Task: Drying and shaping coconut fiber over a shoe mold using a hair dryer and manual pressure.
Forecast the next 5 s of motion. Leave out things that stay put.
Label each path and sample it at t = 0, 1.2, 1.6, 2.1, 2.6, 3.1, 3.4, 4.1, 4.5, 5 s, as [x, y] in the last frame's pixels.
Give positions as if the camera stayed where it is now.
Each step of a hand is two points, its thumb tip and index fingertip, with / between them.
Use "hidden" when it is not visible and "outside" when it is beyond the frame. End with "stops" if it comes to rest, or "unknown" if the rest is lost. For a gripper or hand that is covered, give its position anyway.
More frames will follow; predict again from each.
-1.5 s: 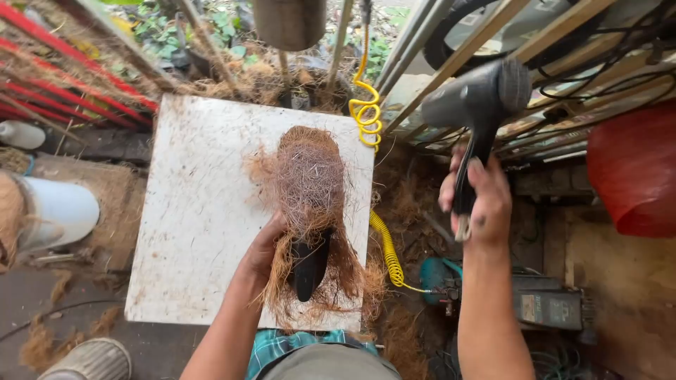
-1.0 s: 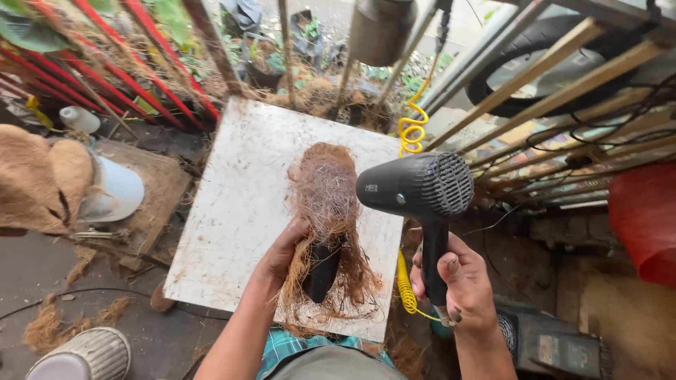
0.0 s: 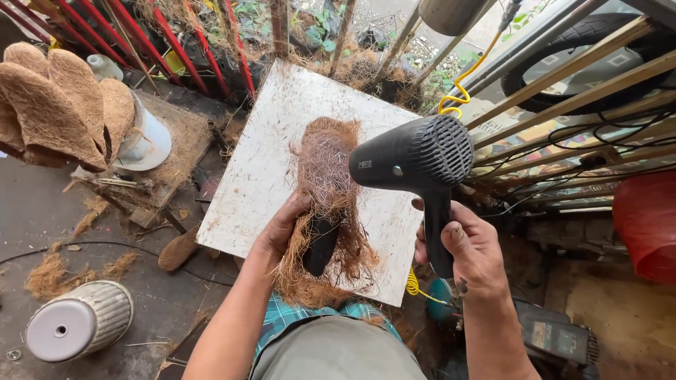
black hair dryer: [425, 166] [385, 166] [388, 149] [419, 135] [430, 143] [422, 131] [413, 123] [367, 157] [392, 151] [406, 165]
black shoe mold covered in coconut fiber: [326, 194] [331, 207] [330, 204] [323, 197] [318, 193] [325, 191] [328, 191] [327, 199] [322, 195] [321, 191]
left hand: [314, 201]/[321, 178] [323, 210]/[323, 184] [311, 205]/[310, 181] [307, 208]/[320, 183] [300, 205]/[323, 197] [306, 201]/[323, 181] [311, 200]/[326, 179] [313, 200]/[321, 179] [309, 198]/[322, 176] [304, 201]/[325, 191]
right hand: [450, 221]/[422, 205] [419, 219]/[400, 207] [422, 204]/[403, 193] [444, 187]/[417, 179] [454, 189]/[422, 183] [445, 180]/[415, 174] [437, 172]/[408, 169] [402, 206]/[384, 200] [422, 202]/[403, 193] [433, 217]/[413, 207]

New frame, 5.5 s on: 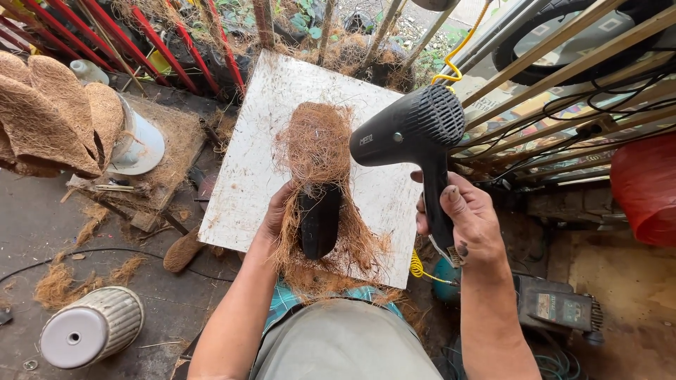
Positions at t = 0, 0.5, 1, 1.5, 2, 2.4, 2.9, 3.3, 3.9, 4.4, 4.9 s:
black hair dryer: [418, 135] [387, 140] [368, 134] [417, 122] [421, 139] [418, 116] [391, 127] [396, 121] [404, 143] [431, 132] [463, 169]
black shoe mold covered in coconut fiber: [320, 178] [328, 183] [330, 187] [325, 183] [326, 180] [335, 186] [331, 183] [334, 184] [340, 190] [341, 187] [338, 198]
left hand: [303, 186]/[323, 180] [308, 185]/[309, 167] [326, 186]/[313, 166] [310, 190]/[329, 174] [308, 185]/[333, 179] [317, 194]/[331, 177] [317, 189]/[330, 169] [320, 190]/[333, 170] [323, 190]/[316, 172] [333, 190]/[333, 171] [330, 200]/[336, 192]
right hand: [446, 188]/[419, 180] [419, 190]/[401, 181] [401, 185]/[386, 176] [443, 166]/[417, 164] [451, 184]/[420, 181] [443, 166]/[416, 161] [423, 177]/[402, 175] [426, 172]/[404, 169] [434, 187]/[415, 184] [442, 185]/[430, 166] [451, 201]/[450, 186]

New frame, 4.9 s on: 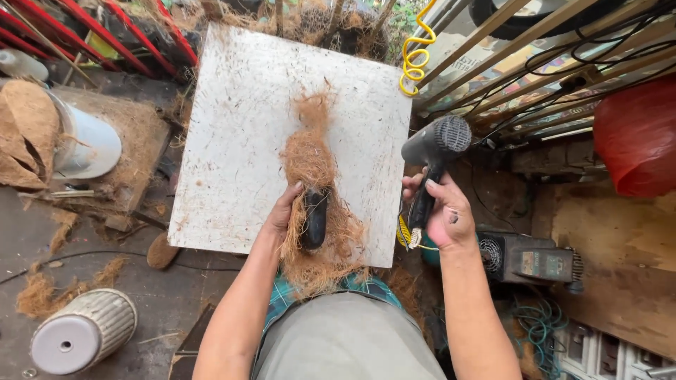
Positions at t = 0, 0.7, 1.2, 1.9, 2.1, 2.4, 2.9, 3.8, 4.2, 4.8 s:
black hair dryer: [437, 149] [393, 175] [439, 140] outside outside outside outside [565, 6] hidden hidden
black shoe mold covered in coconut fiber: [312, 186] [318, 196] [303, 193] [335, 154] [335, 154] [335, 154] [335, 154] [335, 154] [335, 154] [296, 186]
left hand: [302, 190]/[309, 180] [318, 194]/[308, 184] [297, 191]/[286, 187] [486, 45]/[485, 36] outside outside outside [540, 35]/[533, 1] [334, 164]/[321, 150] [288, 162]/[268, 163]
right hand: [427, 185]/[425, 169] [392, 204]/[392, 192] [437, 164]/[429, 155] outside/[666, 1] outside outside outside [581, 4]/[574, 4] unknown

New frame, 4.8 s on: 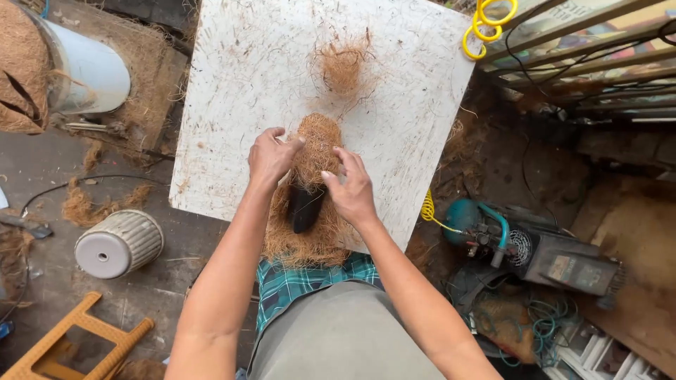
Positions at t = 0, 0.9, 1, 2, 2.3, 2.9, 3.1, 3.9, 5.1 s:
left hand: [306, 142]/[284, 135] [303, 165]/[296, 143] [315, 175]/[302, 150] [299, 178]/[298, 142] [296, 162]/[302, 135] [304, 164]/[295, 142] [315, 149]/[291, 138] [295, 157]/[297, 153] [288, 165]/[277, 145]
right hand: [325, 173]/[334, 149] [339, 157]/[341, 140] [337, 159]/[345, 140] [360, 151]/[351, 134] [336, 140]/[332, 117] [324, 144]/[324, 120] [323, 144]/[323, 120] stops

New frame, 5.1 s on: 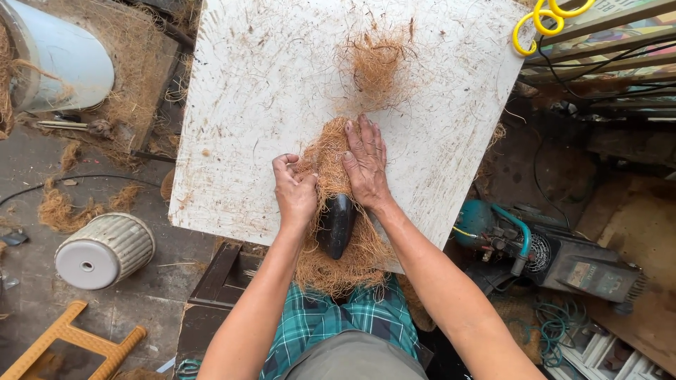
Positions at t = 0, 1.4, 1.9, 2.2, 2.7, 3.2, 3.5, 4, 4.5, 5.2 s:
black shoe mold covered in coconut fiber: [335, 188] [335, 179] [335, 182] [335, 180] [333, 180] [332, 175] [342, 174] [348, 177] [353, 185] [353, 181]
left hand: [310, 181]/[297, 158] [314, 202]/[325, 179] [320, 200]/[331, 180] [321, 199]/[333, 179] [327, 201]/[328, 176] [340, 200]/[336, 159] [358, 208]/[341, 155] [347, 205]/[340, 165] [364, 204]/[341, 163] [336, 178]/[342, 165]
right hand: [345, 154]/[347, 124] [380, 169]/[391, 139] [346, 155]/[334, 122] [345, 147]/[342, 140] [330, 148]/[334, 135] [365, 156]/[364, 137] [371, 186]/[379, 175] [368, 185]/[373, 181] [361, 170]/[359, 156] [384, 202]/[383, 183]

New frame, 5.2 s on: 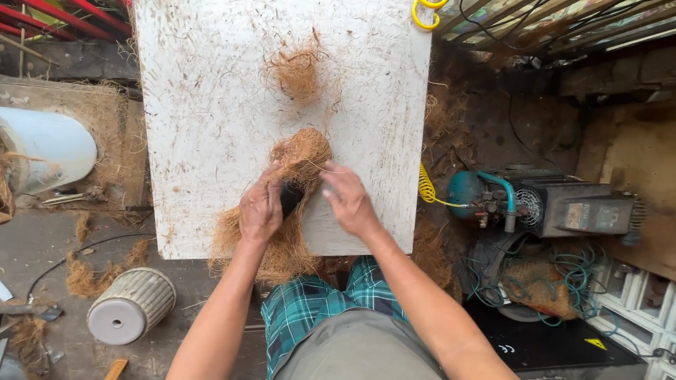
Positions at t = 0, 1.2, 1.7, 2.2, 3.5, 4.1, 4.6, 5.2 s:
metal spray gun with canister: hidden hidden hidden outside [377, 198] [381, 201] [385, 230] [388, 208]

